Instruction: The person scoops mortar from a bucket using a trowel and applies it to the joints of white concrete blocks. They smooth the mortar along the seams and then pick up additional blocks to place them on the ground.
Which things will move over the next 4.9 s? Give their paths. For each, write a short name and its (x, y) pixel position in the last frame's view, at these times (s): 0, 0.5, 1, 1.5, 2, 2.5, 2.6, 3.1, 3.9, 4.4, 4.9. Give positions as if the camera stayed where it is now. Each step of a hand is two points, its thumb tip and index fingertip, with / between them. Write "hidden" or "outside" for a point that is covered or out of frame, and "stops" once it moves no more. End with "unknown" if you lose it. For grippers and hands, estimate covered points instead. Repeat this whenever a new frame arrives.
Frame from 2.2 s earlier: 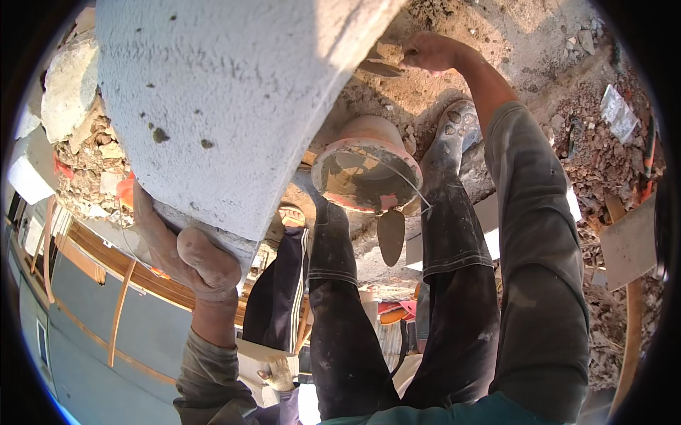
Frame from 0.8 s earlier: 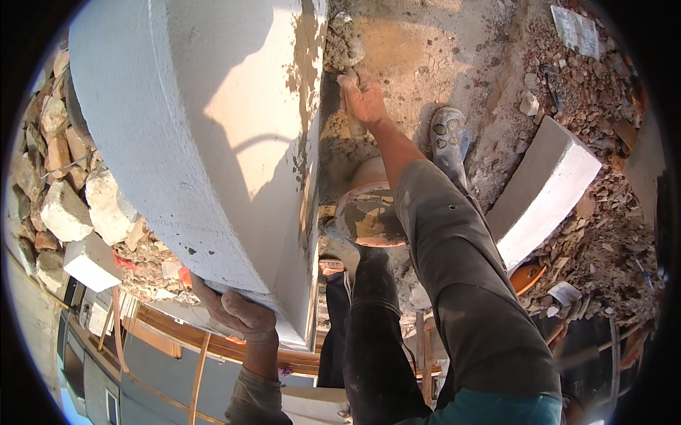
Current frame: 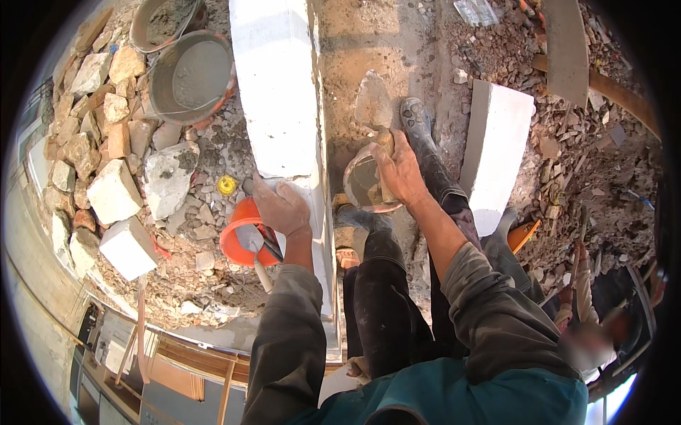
large trowel with light wooden handle: (376, 115) (352, 208) (345, 159) (367, 154) (334, 152) (211, 87) (306, 71) (450, 225) (247, 194) hidden hidden
left hand: (281, 189)/(258, 178) (264, 195)/(238, 189) (276, 196)/(250, 189) (287, 181)/(254, 168) (293, 173)/(265, 166) (290, 176)/(270, 168) (287, 177)/(266, 169) (280, 173)/(264, 166) (297, 169)/(281, 163) (278, 175)/(258, 168) (282, 213)/(258, 204)
right hand: (372, 141)/(379, 129) (347, 190)/(340, 196) (343, 150)/(340, 156) (383, 203)/(389, 174) (363, 195)/(369, 162) (258, 133)/(249, 89) (325, 146)/(326, 106) (454, 260)/(467, 240) (258, 205)/(264, 190) (444, 196)/(444, 191) (413, 213)/(408, 203)

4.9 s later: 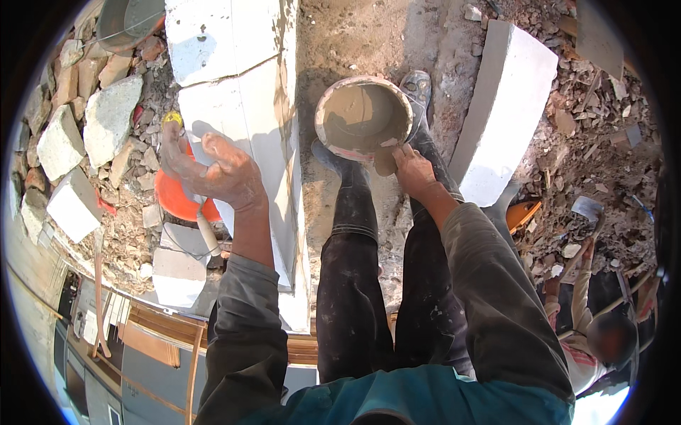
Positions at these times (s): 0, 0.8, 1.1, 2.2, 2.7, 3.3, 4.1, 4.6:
trowel with mortar-covered handle: (384, 156) (374, 167) (396, 154) (487, 128) (503, 94) (416, 2) (409, 6) (291, 99)
small mortar bucket with wire handle: (364, 118) (364, 118) (364, 118) (390, 78) outside outside stops
left hand: (209, 135)/(178, 122) (370, 189)/(362, 166) (368, 169)/(367, 161) (444, 86)/(437, 87) outside (201, 16)/(159, 4) (198, 12)/(156, 6) (202, 1)/outside
right hand: (402, 165)/(397, 151) (393, 181)/(383, 173) (408, 165)/(400, 150) (490, 181)/(502, 158) (511, 144)/(515, 125) (439, 23)/(440, 25) (422, 58)/(421, 47) (304, 153)/(317, 120)

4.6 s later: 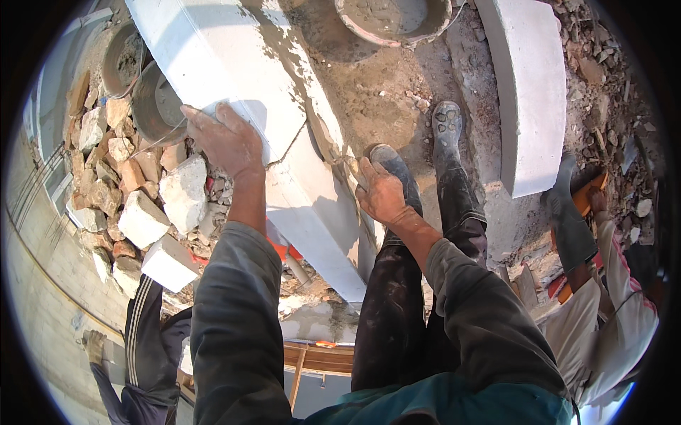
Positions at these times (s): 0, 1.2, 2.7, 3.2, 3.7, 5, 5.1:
trowel with mortar-covered handle: (336, 147) (345, 158) (391, 18) (396, 21) (337, 192) (360, 197) (360, 187)
left hand: (221, 106)/(184, 111) (220, 103)/(184, 110) (236, 111)/(190, 109) (230, 116)/(187, 113) (232, 108)/(190, 111) (221, 111)/(187, 116) (219, 112)/(186, 117)
right hand: (361, 191)/(364, 160) (371, 187)/(363, 169) (419, 31)/(426, 27) (433, 69)/(426, 54) (372, 243)/(369, 207) (394, 236)/(388, 211) (389, 224)/(389, 204)

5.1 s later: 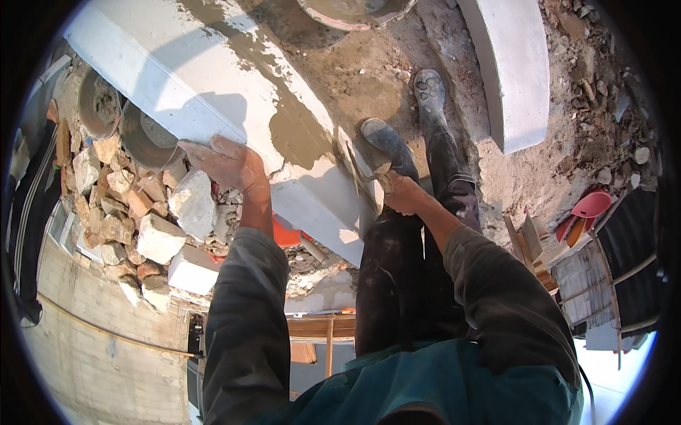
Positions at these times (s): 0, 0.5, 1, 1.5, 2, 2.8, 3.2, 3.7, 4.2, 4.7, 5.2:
trowel with mortar-covered handle: (356, 165) (309, 145) (355, 163) (350, 168) (321, 159) (322, 200) (316, 212) outside (398, 10) (339, 158) (279, 164)
left hand: (213, 134)/(182, 144) (217, 136)/(185, 144) (216, 137)/(182, 146) (216, 129)/(183, 139) (220, 127)/(183, 133) (331, 197)/(308, 198) (349, 186)/(315, 189) (341, 217)/(307, 216) (349, 215)/(312, 212) (358, 189)/(322, 189) (347, 191)/(314, 190)
right hand: (389, 195)/(386, 176) (362, 178)/(348, 153) (380, 200)/(378, 177) (377, 196)/(376, 174) (368, 201)/(357, 176) (385, 224)/(358, 193) (380, 237)/(357, 207) outside (452, 35)/(433, 16) (403, 171)/(366, 146) (332, 189)/(290, 161)

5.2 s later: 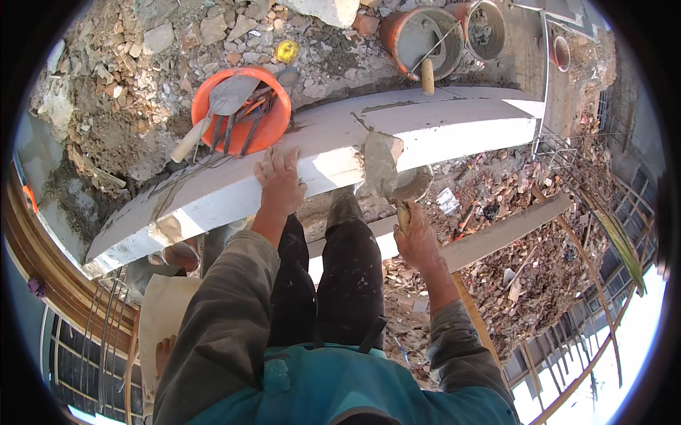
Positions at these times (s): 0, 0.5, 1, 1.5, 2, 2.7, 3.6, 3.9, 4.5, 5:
trowel with mortar-covered handle: (383, 170) (391, 105) (377, 136) (378, 133) (379, 130) (395, 157) (404, 213) (393, 178) (394, 178) (465, 126)
left hand: (303, 185)/(296, 149) (300, 189)/(293, 154) (301, 185)/(296, 154) (302, 184)/(297, 153) (302, 187)/(296, 154) (302, 187)/(296, 154) (264, 174)/(263, 139) (395, 114)/(417, 87) (500, 117)/(512, 98) (488, 114)/(506, 100)
right hand: (397, 227)/(406, 201) (422, 105)/(414, 97) (429, 115)/(406, 111) (432, 124)/(407, 112) (430, 123)/(404, 112) (426, 205)/(425, 181) (399, 246)/(403, 243) (390, 203)/(389, 201) (385, 204)/(385, 197) (442, 147)/(447, 146)

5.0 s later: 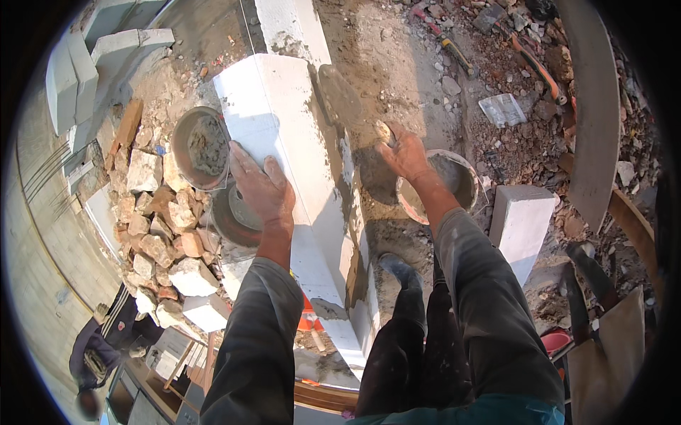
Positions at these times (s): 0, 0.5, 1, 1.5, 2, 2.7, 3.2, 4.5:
trowel with mortar-covered handle: (346, 103) (327, 93) (325, 165) (352, 173) (332, 117) (340, 138) (422, 202) (351, 128)
right hand: (379, 152)/(385, 129) (359, 129)/(366, 109) (358, 206)/(361, 184) (377, 194)/(378, 176) (362, 157)/(368, 145) (362, 172)/(371, 158) (433, 239)/(443, 220) (369, 161)/(376, 144)

